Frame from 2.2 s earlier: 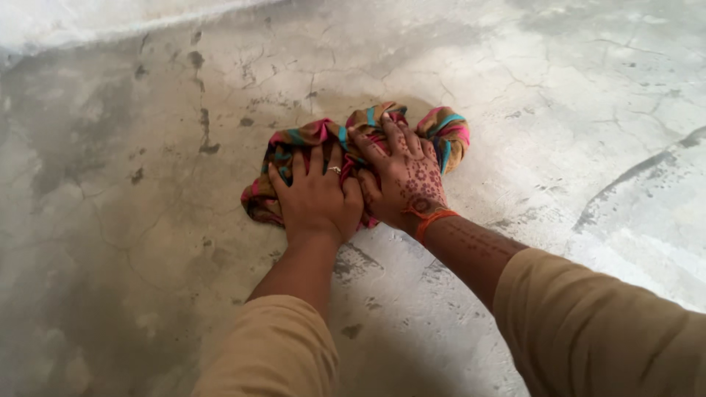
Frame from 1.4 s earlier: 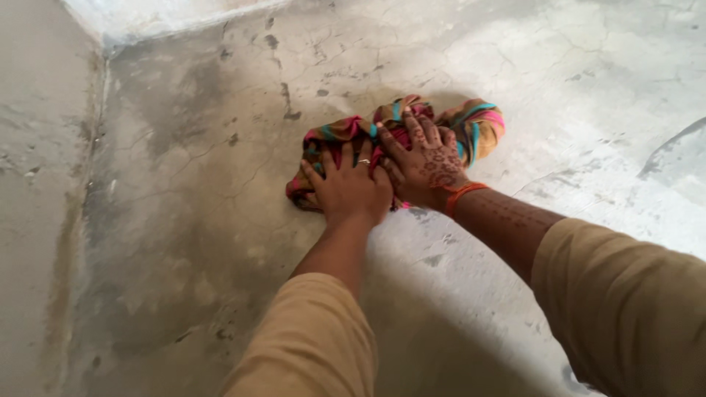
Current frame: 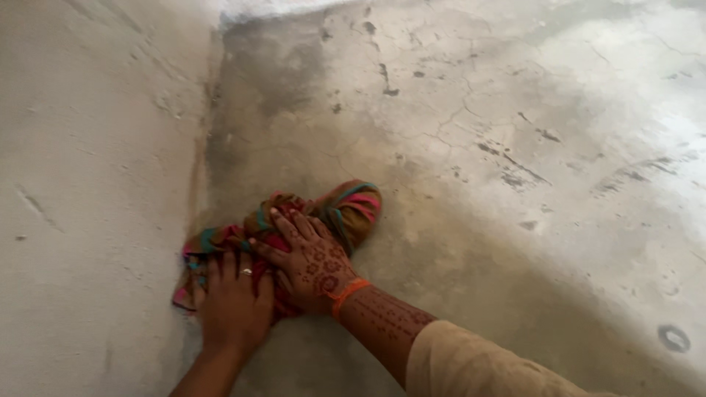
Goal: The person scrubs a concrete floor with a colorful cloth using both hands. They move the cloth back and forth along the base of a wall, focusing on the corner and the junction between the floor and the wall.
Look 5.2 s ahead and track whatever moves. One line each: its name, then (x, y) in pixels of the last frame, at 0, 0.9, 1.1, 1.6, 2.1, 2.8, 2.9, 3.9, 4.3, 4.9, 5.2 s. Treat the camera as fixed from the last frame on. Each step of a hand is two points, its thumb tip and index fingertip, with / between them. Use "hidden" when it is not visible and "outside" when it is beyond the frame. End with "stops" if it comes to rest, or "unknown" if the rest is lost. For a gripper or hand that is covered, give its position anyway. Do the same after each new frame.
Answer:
colorful striped cloth: (278, 248) (392, 187) (427, 173) (470, 160) (551, 150) (604, 141) (634, 141) outside outside (639, 190) (549, 188)
left hand: (268, 276)/(240, 250) (392, 201)/(365, 179) (429, 186)/(400, 150) (475, 172)/(448, 132) (553, 160)/(522, 123) (615, 151)/(582, 113) (647, 152)/(613, 112) outside outside (615, 204)/(615, 164) (520, 206)/(515, 166)
right hand: (274, 271)/(253, 240) (412, 198)/(394, 168) (449, 183)/(432, 153) (494, 172)/(480, 141) (585, 164)/(564, 129) (645, 158)/(630, 123) (682, 158)/(665, 122) outside outside (627, 200)/(640, 165) (536, 208)/(540, 172)

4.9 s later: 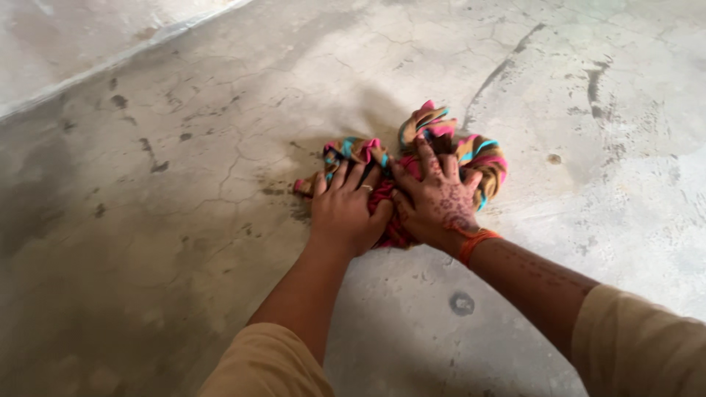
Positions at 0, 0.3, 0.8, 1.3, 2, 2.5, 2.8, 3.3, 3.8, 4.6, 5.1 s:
colorful striped cloth: (399, 182) (330, 213) (271, 247) (324, 185) (404, 129) (534, 124) (535, 126) (493, 134) (402, 182) (194, 329) (184, 342)
left hand: (388, 202)/(376, 166) (315, 239)/(298, 202) (251, 267)/(229, 239) (323, 183)/(288, 166) (397, 125)/(380, 93) (517, 126)/(534, 85) (526, 129)/(519, 91) (483, 150)/(473, 104) (371, 196)/(377, 146) (167, 368)/(154, 305) (169, 352)/(138, 314)
right hand: (394, 195)/(390, 161) (324, 238)/(315, 202) (267, 274)/(253, 241) (337, 178)/(324, 153) (436, 110)/(430, 89) (578, 119)/(590, 95) (562, 119)/(554, 90) (497, 144)/(509, 113) (393, 184)/(398, 155) (172, 357)/(165, 309) (186, 347)/(171, 322)

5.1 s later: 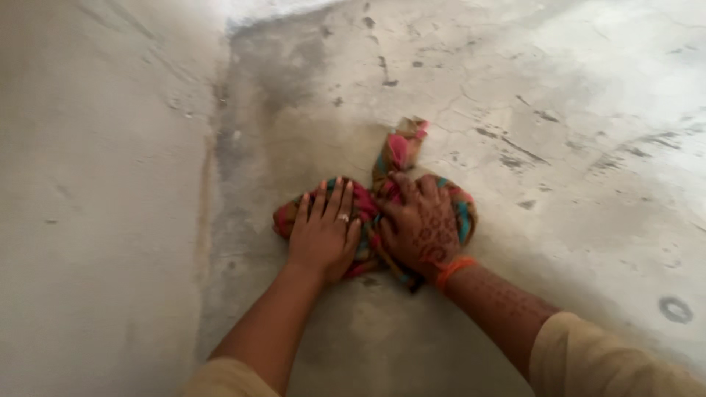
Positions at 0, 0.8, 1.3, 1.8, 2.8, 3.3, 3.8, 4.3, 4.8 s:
colorful striped cloth: (375, 218) (615, 178) outside (696, 242) (398, 228) (505, 162) outside (659, 179) (543, 166)
left hand: (358, 222)/(346, 184) (611, 177)/(607, 134) outside (641, 241)/(694, 209) (354, 246)/(375, 206) (475, 175)/(495, 140) (693, 201)/outside (608, 191)/(652, 155) (491, 180)/(515, 139)
right hand: (383, 221)/(377, 197) (662, 183)/(657, 160) outside outside (406, 230)/(394, 204) (534, 159)/(525, 134) outside outside/(704, 159) (552, 159)/(561, 138)

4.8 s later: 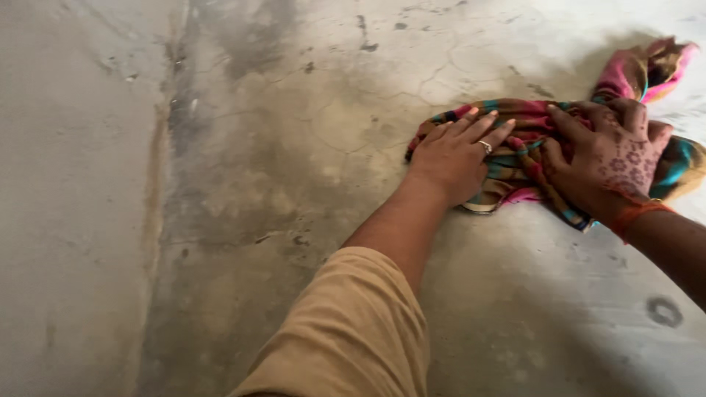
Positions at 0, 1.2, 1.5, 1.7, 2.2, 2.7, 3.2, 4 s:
colorful striped cloth: (541, 152) (264, 204) (264, 198) (258, 194) (279, 178) (390, 95) (544, 64) (603, 57)
left hand: (482, 167)/(511, 121) (218, 213)/(218, 187) (232, 210)/(216, 177) (229, 208)/(209, 175) (249, 199)/(211, 186) (380, 84)/(332, 79) (543, 62)/(497, 40) (579, 58)/(553, 23)
right hand: (551, 144)/(562, 121) (254, 204)/(239, 181) (271, 201)/(256, 173) (282, 202)/(264, 174) (294, 173)/(294, 149) (414, 87)/(409, 61) (565, 61)/(570, 47) (601, 48)/(620, 28)

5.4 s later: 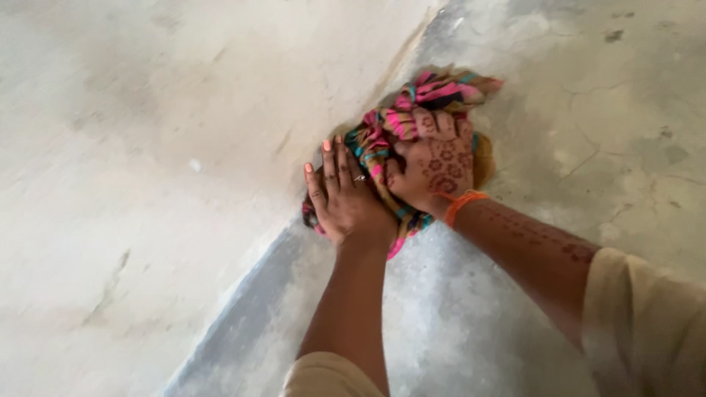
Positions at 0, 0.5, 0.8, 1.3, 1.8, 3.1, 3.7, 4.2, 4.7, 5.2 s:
colorful striped cloth: (388, 163) (388, 184) (402, 174) (376, 182) (337, 224) outside outside (220, 396) (348, 277) (576, 256)
left hand: (382, 192)/(344, 146) (383, 224)/(343, 196) (410, 215)/(366, 174) (370, 224)/(346, 181) (331, 271)/(305, 233) outside outside outside/(197, 381) (377, 303)/(332, 260) (612, 306)/(551, 238)
right hand: (389, 164)/(396, 139) (415, 181)/(404, 154) (427, 177)/(417, 146) (375, 198)/(384, 171) (334, 248)/(345, 227) outside outside (259, 361)/(238, 334) (410, 260)/(387, 231) (649, 264)/(645, 224)

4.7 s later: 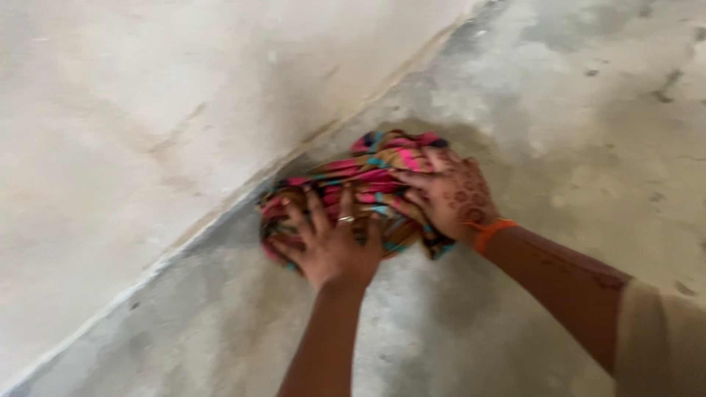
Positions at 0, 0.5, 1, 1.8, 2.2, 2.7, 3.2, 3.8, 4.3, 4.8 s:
colorful striped cloth: (355, 198) (537, 214) (575, 219) (410, 137) (353, 154) (260, 226) (196, 300) (319, 268) (510, 260) (556, 248)
left hand: (376, 221)/(344, 182) (556, 246)/(523, 195) (569, 240)/(553, 190) (414, 170)/(393, 130) (356, 199)/(330, 154) (276, 266)/(237, 224) (208, 346)/(145, 311) (336, 307)/(292, 248) (512, 297)/(484, 224) (548, 268)/(540, 202)
right hand: (410, 195)/(396, 169) (586, 229)/(590, 202) (595, 220)/(600, 191) (410, 135)/(430, 110) (344, 168)/(362, 142) (251, 244)/(264, 198) (200, 336)/(209, 314) (343, 283)/(344, 258) (543, 278)/(543, 254) (573, 248)/(573, 224)

